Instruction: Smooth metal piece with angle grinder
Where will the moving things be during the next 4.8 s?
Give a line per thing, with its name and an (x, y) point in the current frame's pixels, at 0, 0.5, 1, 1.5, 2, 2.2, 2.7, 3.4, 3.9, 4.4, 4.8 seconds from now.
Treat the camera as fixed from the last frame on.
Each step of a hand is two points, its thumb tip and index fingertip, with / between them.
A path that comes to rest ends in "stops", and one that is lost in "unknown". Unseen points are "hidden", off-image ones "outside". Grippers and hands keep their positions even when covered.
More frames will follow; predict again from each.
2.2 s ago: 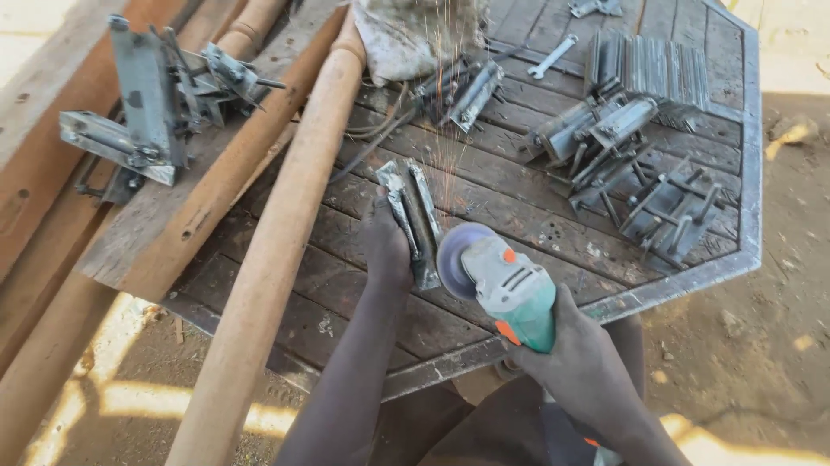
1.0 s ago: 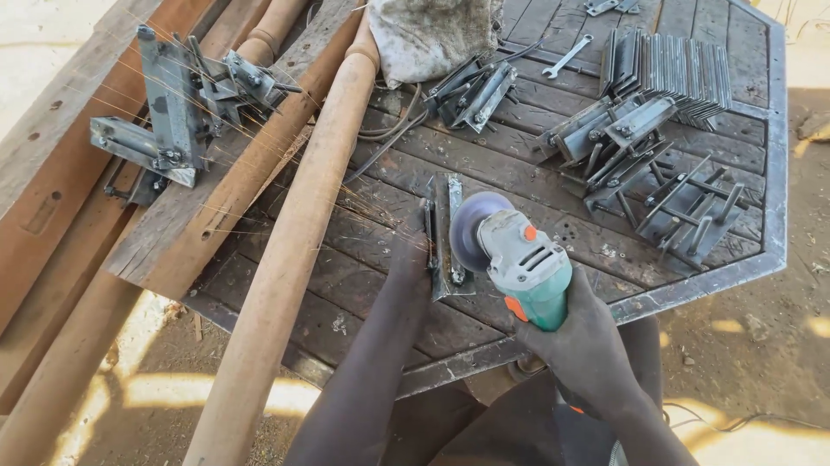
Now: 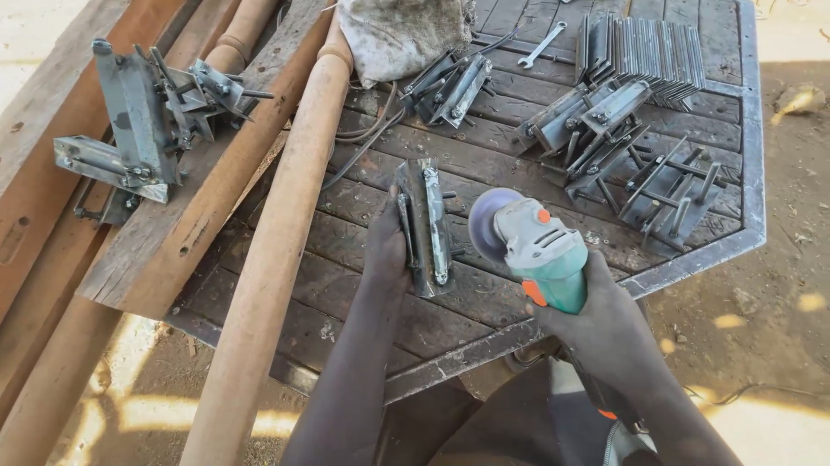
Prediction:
teal and grey angle grinder: (545, 256) (552, 212) (572, 208) (574, 211) (566, 211) (569, 214) (524, 253) (516, 289) (529, 326) (519, 303) (520, 332)
welded steel bracket with bolts: (425, 228) (453, 253) (446, 259) (448, 260) (441, 258) (447, 262) (437, 242) (420, 230) (423, 232) (422, 234) (417, 228)
left hand: (399, 195)/(428, 207) (435, 201)/(458, 234) (440, 204)/(454, 232) (437, 203)/(457, 225) (432, 204)/(455, 222) (438, 205)/(454, 220) (411, 195)/(442, 202) (390, 191)/(410, 201) (391, 193)/(420, 195) (392, 194)/(429, 203) (383, 193)/(411, 197)
right hand: (531, 307)/(563, 270) (537, 270)/(577, 238) (566, 266)/(603, 227) (561, 269)/(597, 227) (559, 271)/(595, 230) (547, 271)/(587, 229) (524, 308)/(555, 264) (516, 349)/(544, 303) (536, 382)/(553, 320) (524, 358)/(557, 314) (523, 393)/(537, 321)

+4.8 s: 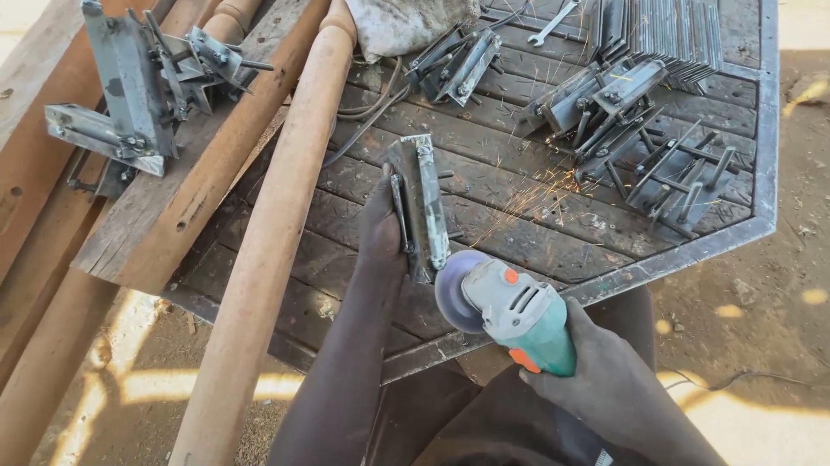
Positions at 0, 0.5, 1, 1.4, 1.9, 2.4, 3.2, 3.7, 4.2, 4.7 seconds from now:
teal and grey angle grinder: (523, 316) (516, 334) (539, 321) (550, 312) (600, 298) (612, 282) (595, 278) (559, 293) (583, 301) (560, 351)
welded steel bracket with bolts: (420, 208) (424, 210) (417, 210) (409, 207) (418, 206) (430, 251) (455, 243) (455, 242) (442, 230) (448, 216)
left hand: (386, 170)/(415, 176) (387, 173)/(418, 174) (376, 172)/(405, 178) (362, 173)/(398, 173) (386, 185)/(403, 181) (427, 260)/(398, 220) (421, 202)/(456, 213) (423, 193)/(462, 217) (401, 193)/(441, 206) (409, 176)/(441, 185)
right hand: (524, 377)/(540, 305) (523, 395)/(526, 313) (529, 372)/(558, 304) (534, 364)/(569, 306) (568, 347)/(600, 298) (583, 328)/(604, 287) (568, 343)/(587, 273) (543, 349)/(570, 277) (565, 362)/(579, 295) (560, 422)/(561, 320)

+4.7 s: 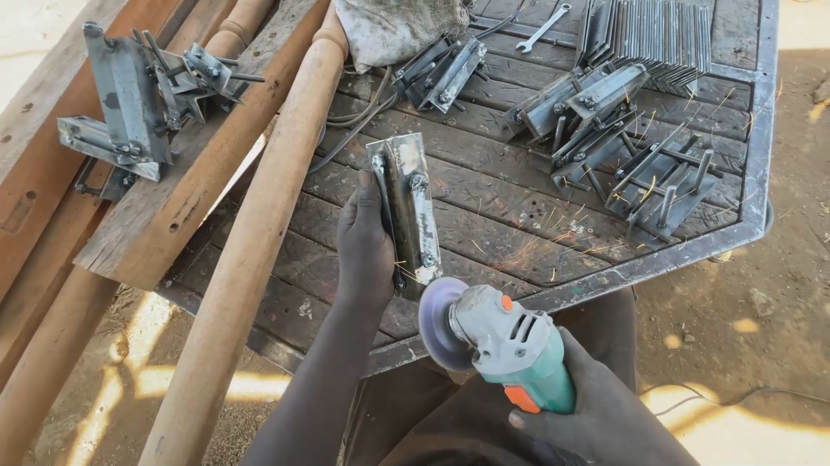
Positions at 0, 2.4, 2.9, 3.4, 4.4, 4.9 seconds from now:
teal and grey angle grinder: (516, 349) hidden hidden (738, 394) (592, 339) (568, 340)
welded steel bracket with bolts: (406, 216) (423, 68) stops
welded steel bracket with bolts: (607, 93) hidden (605, 120) (506, 223) (451, 356) (459, 367)
left hand: (365, 178)/(400, 186) (677, 101)/(670, 82) (632, 103)/(620, 92) (494, 172)/(514, 209) (440, 299)/(437, 339) (454, 307)/(441, 348)

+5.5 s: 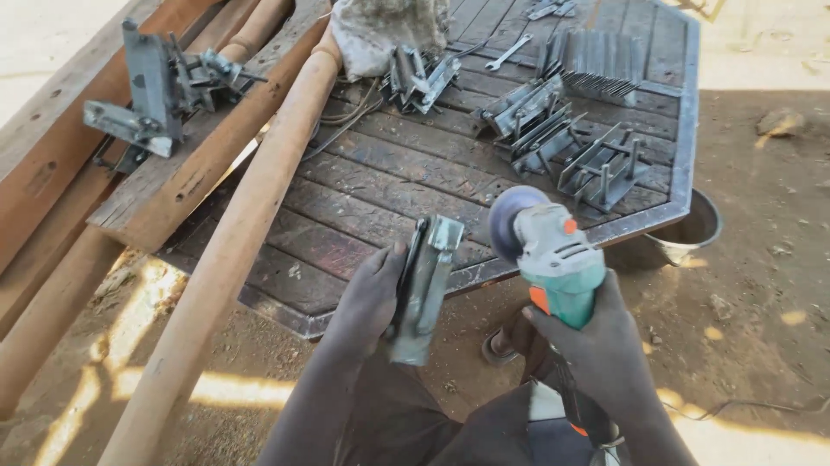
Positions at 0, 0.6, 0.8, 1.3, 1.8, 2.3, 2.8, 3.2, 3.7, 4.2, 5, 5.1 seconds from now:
teal and grey angle grinder: (560, 265) (520, 316) (517, 318) (523, 331) (525, 309) (514, 331) (512, 335) (517, 323) (536, 343) (513, 380) (510, 385) (507, 377)
welded steel bracket with bolts: (425, 290) (420, 273) (418, 278) (424, 283) (429, 295) (424, 290) (422, 299) (417, 295) (396, 279) (406, 265) stops
left hand: (403, 243)/(425, 265) (397, 222)/(417, 245) (400, 226)/(420, 252) (404, 231)/(419, 261) (408, 241)/(428, 258) (407, 248)/(427, 261) (423, 265)/(433, 272) (398, 265)/(421, 278) (351, 243)/(385, 240) (364, 232)/(391, 225) (354, 230)/(384, 224) (356, 231)/(388, 226)
right hand: (530, 314)/(571, 287) (502, 378)/(510, 311) (501, 381)/(507, 311) (509, 387)/(510, 316) (505, 371)/(542, 309) (500, 387)/(525, 326) (497, 386)/(520, 322) (495, 380)/(527, 324) (517, 401)/(527, 339) (504, 449)/(496, 360) (499, 449)/(492, 361) (497, 444)/(494, 357)

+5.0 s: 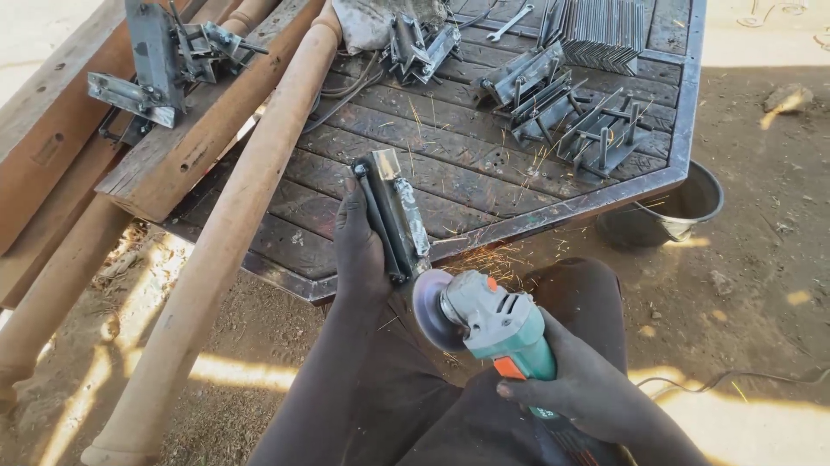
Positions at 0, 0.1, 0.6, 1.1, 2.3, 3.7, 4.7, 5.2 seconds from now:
teal and grey angle grinder: (504, 329) (502, 323) (500, 332) (500, 336) (517, 345) (521, 358) (533, 357) (531, 355)
welded steel bracket with bolts: (394, 216) (397, 221) (401, 223) (404, 228) (410, 228) (419, 238) (420, 249) (422, 256)
left hand: (352, 185)/(382, 182) (354, 186)/(385, 183) (357, 189)/(385, 181) (362, 199)/(388, 186) (369, 192)/(400, 188) (381, 195)/(416, 205) (381, 201)/(419, 212) (385, 208)/(419, 220)
right hand: (494, 386)/(488, 310) (492, 382)/(490, 307) (493, 394)/(491, 310) (495, 399)/(489, 321) (498, 415)/(504, 329) (506, 427)/(525, 328) (514, 425)/(525, 333) (512, 417)/(546, 350)

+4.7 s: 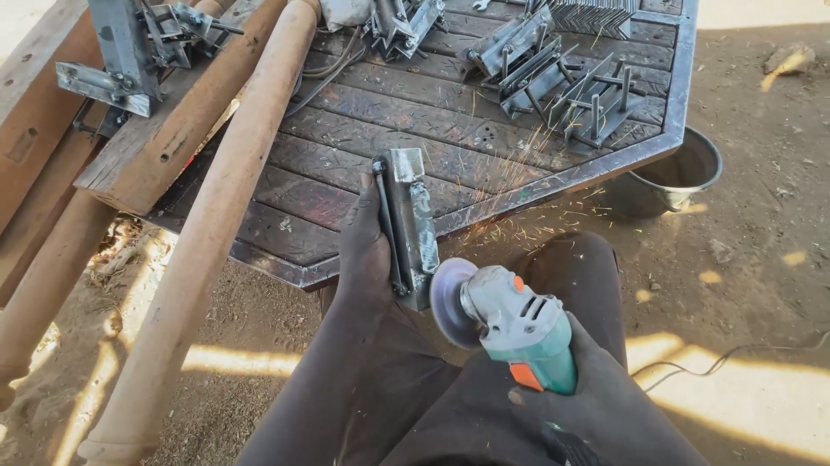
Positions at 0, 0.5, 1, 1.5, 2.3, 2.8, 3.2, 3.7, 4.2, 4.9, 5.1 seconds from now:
teal and grey angle grinder: (527, 331) (525, 329) (534, 338) (542, 300) (510, 270) (515, 269) (551, 252) (566, 256) (563, 209) (496, 197) (495, 195)
welded steel bracket with bolts: (407, 228) (411, 235) (395, 226) (408, 219) (391, 203) (401, 205) (392, 216) (407, 230) (416, 206) (424, 235) (425, 240)
left hand: (364, 179)/(405, 190) (370, 187)/(406, 198) (343, 187)/(378, 183) (381, 192)/(385, 202) (355, 190)/(362, 188) (368, 203)/(376, 206) (356, 228)/(371, 246) (399, 259)/(381, 211) (409, 191)/(421, 208) (386, 206)/(408, 237) (390, 212)/(407, 251)
right hand: (509, 399)/(518, 308) (507, 391)/(540, 324) (514, 397)/(538, 322) (520, 350)/(573, 314) (492, 316)/(542, 294) (491, 315)/(544, 291) (523, 295)/(570, 250) (540, 289)/(558, 253) (523, 258)/(557, 219) (472, 248)/(518, 220) (472, 247)/(516, 219)

